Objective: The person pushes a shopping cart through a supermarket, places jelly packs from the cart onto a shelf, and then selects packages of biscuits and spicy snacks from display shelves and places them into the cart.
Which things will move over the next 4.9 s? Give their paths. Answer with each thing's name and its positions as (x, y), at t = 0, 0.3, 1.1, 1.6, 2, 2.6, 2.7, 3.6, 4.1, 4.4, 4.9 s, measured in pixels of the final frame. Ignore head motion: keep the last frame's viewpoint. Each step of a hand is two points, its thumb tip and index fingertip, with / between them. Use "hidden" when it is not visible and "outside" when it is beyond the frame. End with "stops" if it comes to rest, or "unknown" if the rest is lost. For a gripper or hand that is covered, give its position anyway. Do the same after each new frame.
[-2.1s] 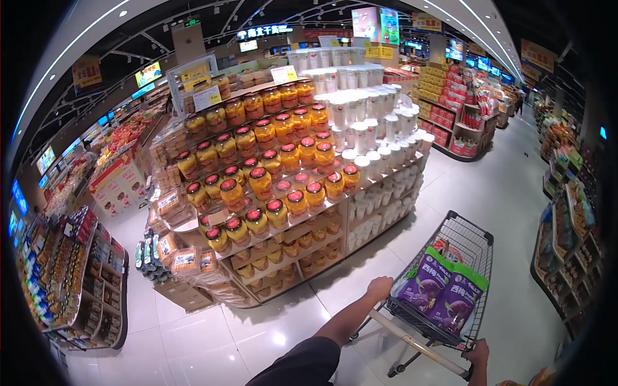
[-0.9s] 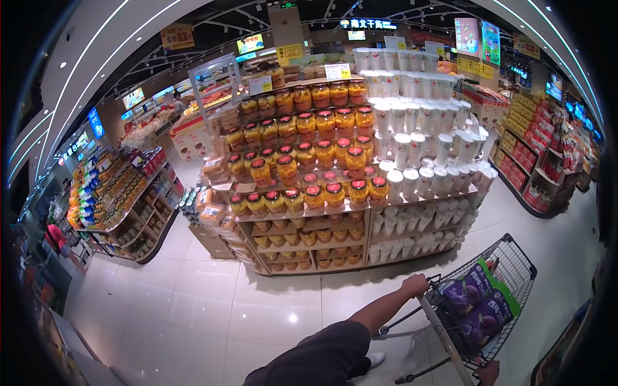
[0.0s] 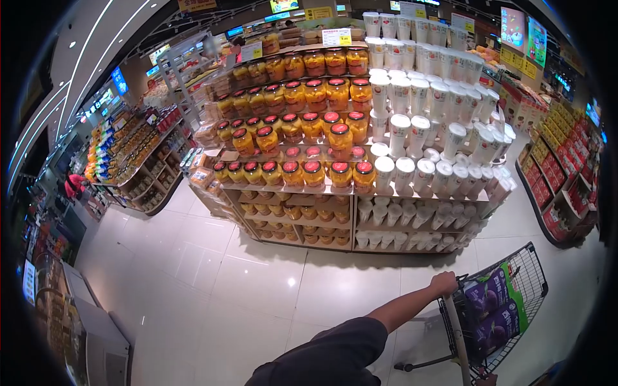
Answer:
wire shopping cart: (492, 311) (509, 306) (540, 284) (553, 273) (570, 262) (579, 260) (581, 258) (587, 257) (592, 256) (592, 259) (595, 255)
left hand: (452, 285)/(448, 285) (475, 284)/(471, 283) (523, 257)/(519, 258) (541, 246)/(537, 246) (553, 242)/(548, 244) (562, 241)/(559, 240) (565, 238)/(561, 238) (583, 231)/(580, 233) (589, 236)/(586, 237) (591, 245)/(588, 245) (591, 266)/(587, 269)
right hand: (475, 380)/(485, 378) (494, 377)/(502, 374) (534, 341)/(537, 337) (547, 323)/(549, 322) (563, 313)/(566, 312) (574, 303)/(577, 302) (575, 302)/(577, 301) unknown

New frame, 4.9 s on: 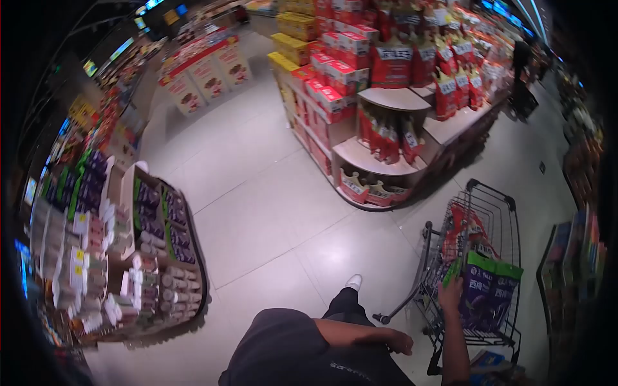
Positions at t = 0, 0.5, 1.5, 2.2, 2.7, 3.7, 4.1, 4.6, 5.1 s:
wire shopping cart: (478, 265) (521, 240) (536, 194) (530, 159) (535, 132) stops
red crown-topped snack bag: hidden hidden hidden hidden hidden (510, 110) (467, 81) (464, 96) (463, 95)
left hand: (408, 354)/(403, 352) (460, 65)/(429, 37) (540, 68)/(536, 54) (504, 39)/(505, 33) (489, 166)/(485, 166) (503, 120)/(501, 120) (464, 91)/(462, 92) (460, 109)/(453, 108) (486, 131)/(485, 130)
right hand: (440, 287)/(455, 275) (468, 289)/(485, 276) (508, 262)/(515, 254) (511, 200)/(510, 198) (507, 193)/(501, 187) (519, 105)/(517, 101) (507, 172)/(510, 172) (509, 172)/(510, 174) (518, 182)/(520, 184)

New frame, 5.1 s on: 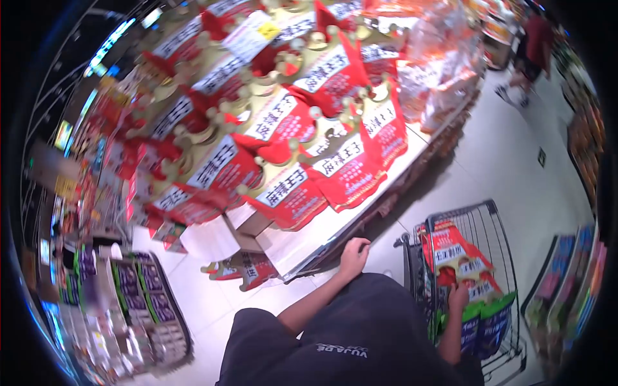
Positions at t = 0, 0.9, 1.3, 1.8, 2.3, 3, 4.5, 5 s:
red crown-topped snack bag: hidden (455, 259) (443, 253) (335, 218) (295, 204) (292, 217) stops
left hand: (369, 247)/(367, 245) (360, 282)/(360, 282) (409, 281)/(408, 245) (326, 255)/(314, 247) (296, 236)/(286, 232) (298, 252)/(274, 247) (394, 159)/(387, 161) (402, 205)/(403, 203)
right hand: (452, 285)/(457, 285) (477, 264)/(482, 260) (461, 272)/(461, 264) (468, 238)/(476, 225) (446, 254)/(448, 259) (458, 285)/(460, 285) (443, 277)/(451, 262) (449, 270)/(449, 269)

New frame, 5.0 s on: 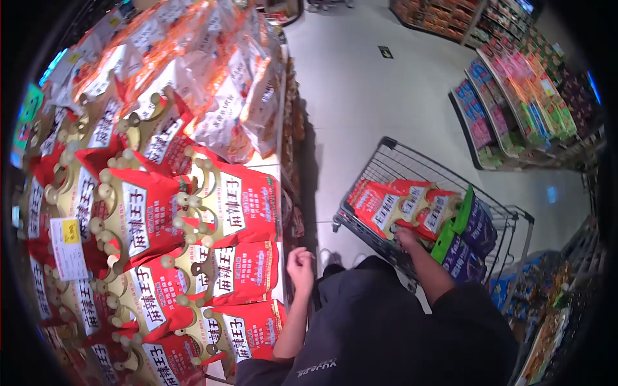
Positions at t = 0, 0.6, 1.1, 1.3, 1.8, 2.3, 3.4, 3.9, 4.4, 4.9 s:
wire shopping cart: (427, 220) (427, 220) (427, 220) (427, 220) (427, 220) (427, 220) (446, 246) (451, 251) (449, 262) (445, 283)
red crown-topped snack bag: (379, 207) (377, 190) (384, 265) (393, 299) (366, 300) (248, 367) (247, 318) stops
red crown-topped snack bag: hidden hidden hidden hidden hidden hidden (415, 222) (421, 238) (403, 243) (399, 263)
left hand: (307, 253)/(306, 250) (314, 278)/(313, 275) (354, 276)/(311, 256) (364, 306)/(339, 284) (364, 323)/(352, 315) (269, 382)/(264, 381) (326, 335)/(309, 333) (383, 277)/(371, 264) (382, 303)/(371, 294) (381, 327)/(372, 317)
right hand: (395, 234)/(394, 232) (386, 197)/(382, 198) (432, 261)/(427, 266) (428, 271)/(429, 273) (406, 261)/(377, 250) (307, 342)/(297, 334) (406, 270)/(408, 262) (414, 262)/(419, 251) (405, 256)/(409, 252) (404, 271)/(404, 268)

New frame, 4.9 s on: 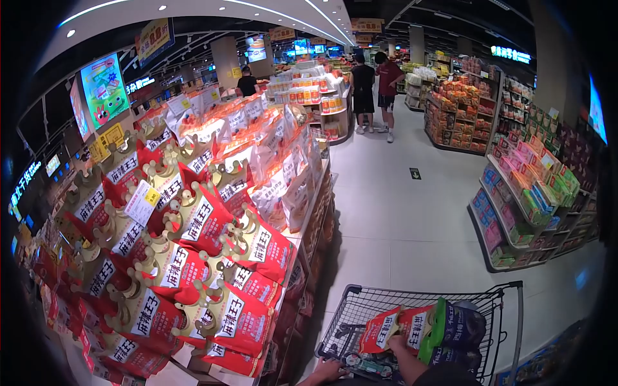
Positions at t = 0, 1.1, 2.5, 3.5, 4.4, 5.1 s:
wire shopping cart: (415, 336) (373, 360) (400, 347) (405, 344) stops
red crown-topped snack bag: (381, 331) (291, 349) (246, 277) stops
red crown-topped snack bag: (418, 326) (418, 326) (418, 326) (400, 329) (193, 376) (137, 362)
red crown-topped snack bag: hidden hidden hidden hidden (319, 378) (399, 338)
left hand: (349, 374)/(344, 367) (277, 360)/(274, 360) (284, 317)/(271, 303) (319, 377)/(317, 367) outside outside
right hand: (387, 342)/(389, 340) (369, 337)/(371, 327) (354, 383)/(356, 374) (400, 344)/(404, 343) (275, 353)/(272, 354) (369, 339)/(372, 340)

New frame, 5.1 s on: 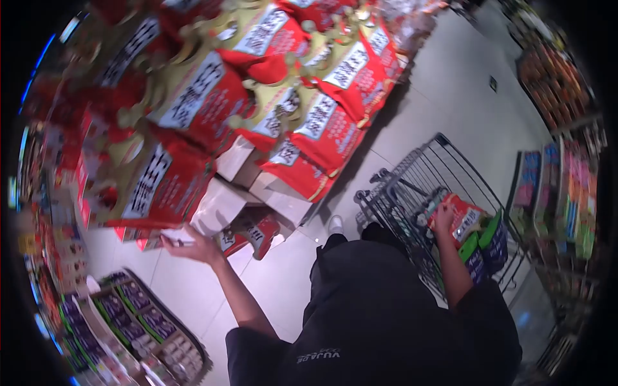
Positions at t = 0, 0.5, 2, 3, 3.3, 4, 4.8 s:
red crown-topped snack bag: (462, 218) (457, 221) (452, 206) (441, 226) (444, 220) (450, 215) (451, 214)
left hand: (185, 223)/(163, 236) (372, 217)/(373, 203) (427, 212)/(423, 198) (410, 221)/(404, 213) (415, 210)/(408, 204) (424, 202)/(416, 197) (423, 202)/(416, 198)
right hand: (439, 203)/(439, 205) (446, 237)/(452, 236) (448, 238)/(447, 232) (433, 251)/(438, 257) (435, 244)/(438, 249) (443, 235)/(444, 243) (444, 236)/(445, 242)

